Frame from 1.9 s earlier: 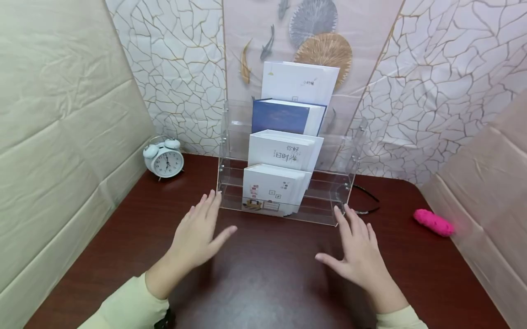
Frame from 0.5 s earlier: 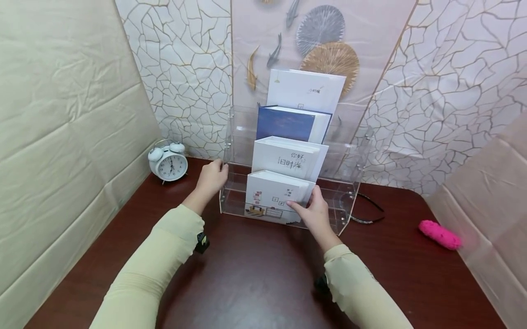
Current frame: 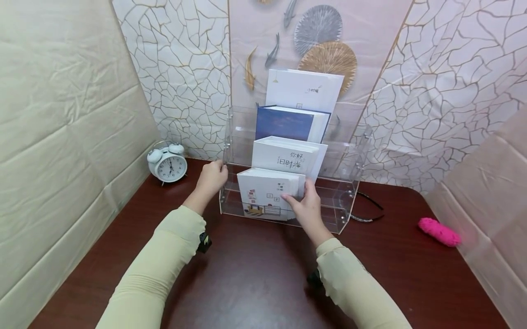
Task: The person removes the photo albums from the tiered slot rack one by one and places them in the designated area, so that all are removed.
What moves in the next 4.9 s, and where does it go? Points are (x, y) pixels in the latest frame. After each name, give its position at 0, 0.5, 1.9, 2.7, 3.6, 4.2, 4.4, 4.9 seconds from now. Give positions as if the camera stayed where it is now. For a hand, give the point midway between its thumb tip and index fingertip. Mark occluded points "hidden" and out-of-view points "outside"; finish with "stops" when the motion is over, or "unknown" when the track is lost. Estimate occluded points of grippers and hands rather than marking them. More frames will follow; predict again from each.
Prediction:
white photo album with yellow and red cartoon shop: (268, 195) (269, 188) (384, 191) (409, 244) (401, 256) stops
right hand: (294, 188) (295, 177) (422, 198) (439, 263) (434, 280) (428, 264) unknown

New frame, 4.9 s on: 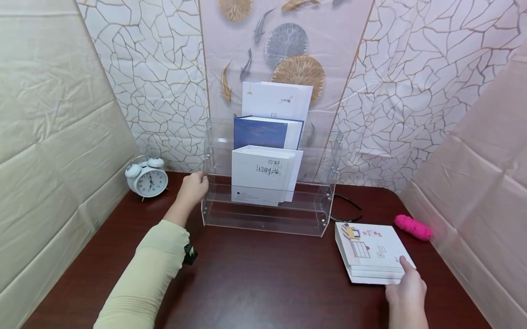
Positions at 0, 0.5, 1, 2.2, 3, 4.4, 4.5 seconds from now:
white photo album with yellow and red cartoon shop: (372, 249) (370, 250) (383, 246) stops

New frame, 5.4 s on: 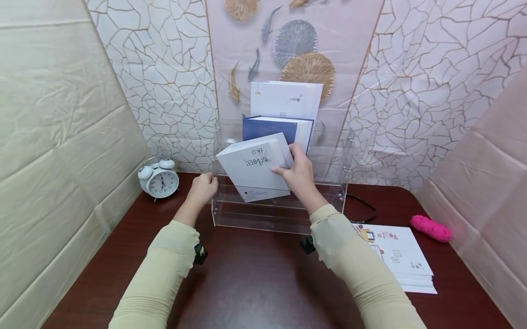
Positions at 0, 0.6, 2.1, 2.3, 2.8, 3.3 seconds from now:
white photo album with black Chinese lettering: (256, 169) (259, 164) (267, 160) (268, 160) (273, 159) (280, 155)
right hand: (283, 160) (287, 156) (298, 153) (300, 152) (305, 151) (314, 148)

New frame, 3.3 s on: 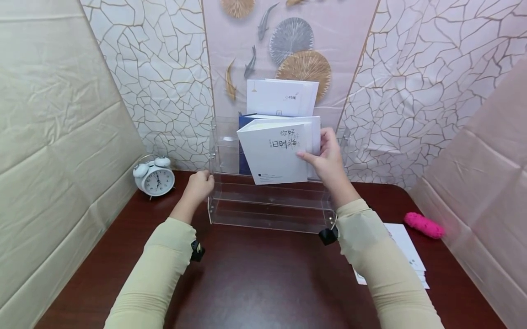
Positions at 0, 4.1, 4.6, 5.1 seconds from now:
white photo album with black Chinese lettering: (277, 153) hidden hidden (397, 306)

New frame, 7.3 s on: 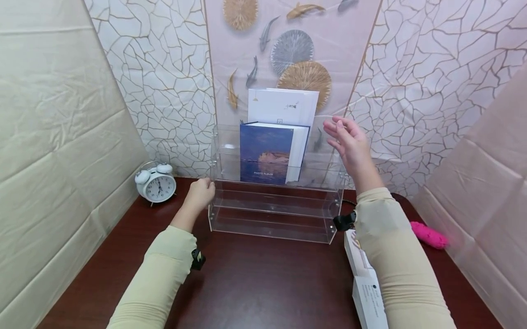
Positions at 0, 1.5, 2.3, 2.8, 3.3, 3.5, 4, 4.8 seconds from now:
blue photo album with sea cliff cover: (273, 154) (273, 154) (272, 154) (274, 152) (279, 145) (282, 141) (289, 133) (311, 128)
right hand: (338, 120) (305, 147) (296, 147) (299, 142) (304, 134) (307, 129) (315, 122) (336, 118)

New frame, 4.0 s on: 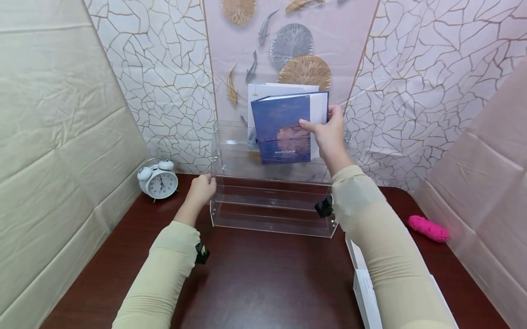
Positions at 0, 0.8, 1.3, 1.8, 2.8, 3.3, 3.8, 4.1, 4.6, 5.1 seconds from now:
blue photo album with sea cliff cover: (289, 129) (311, 123) (318, 135) (299, 198) (304, 264) (306, 269) stops
right hand: (314, 117) (336, 113) (344, 128) (325, 179) (324, 241) (325, 251) (331, 248) stops

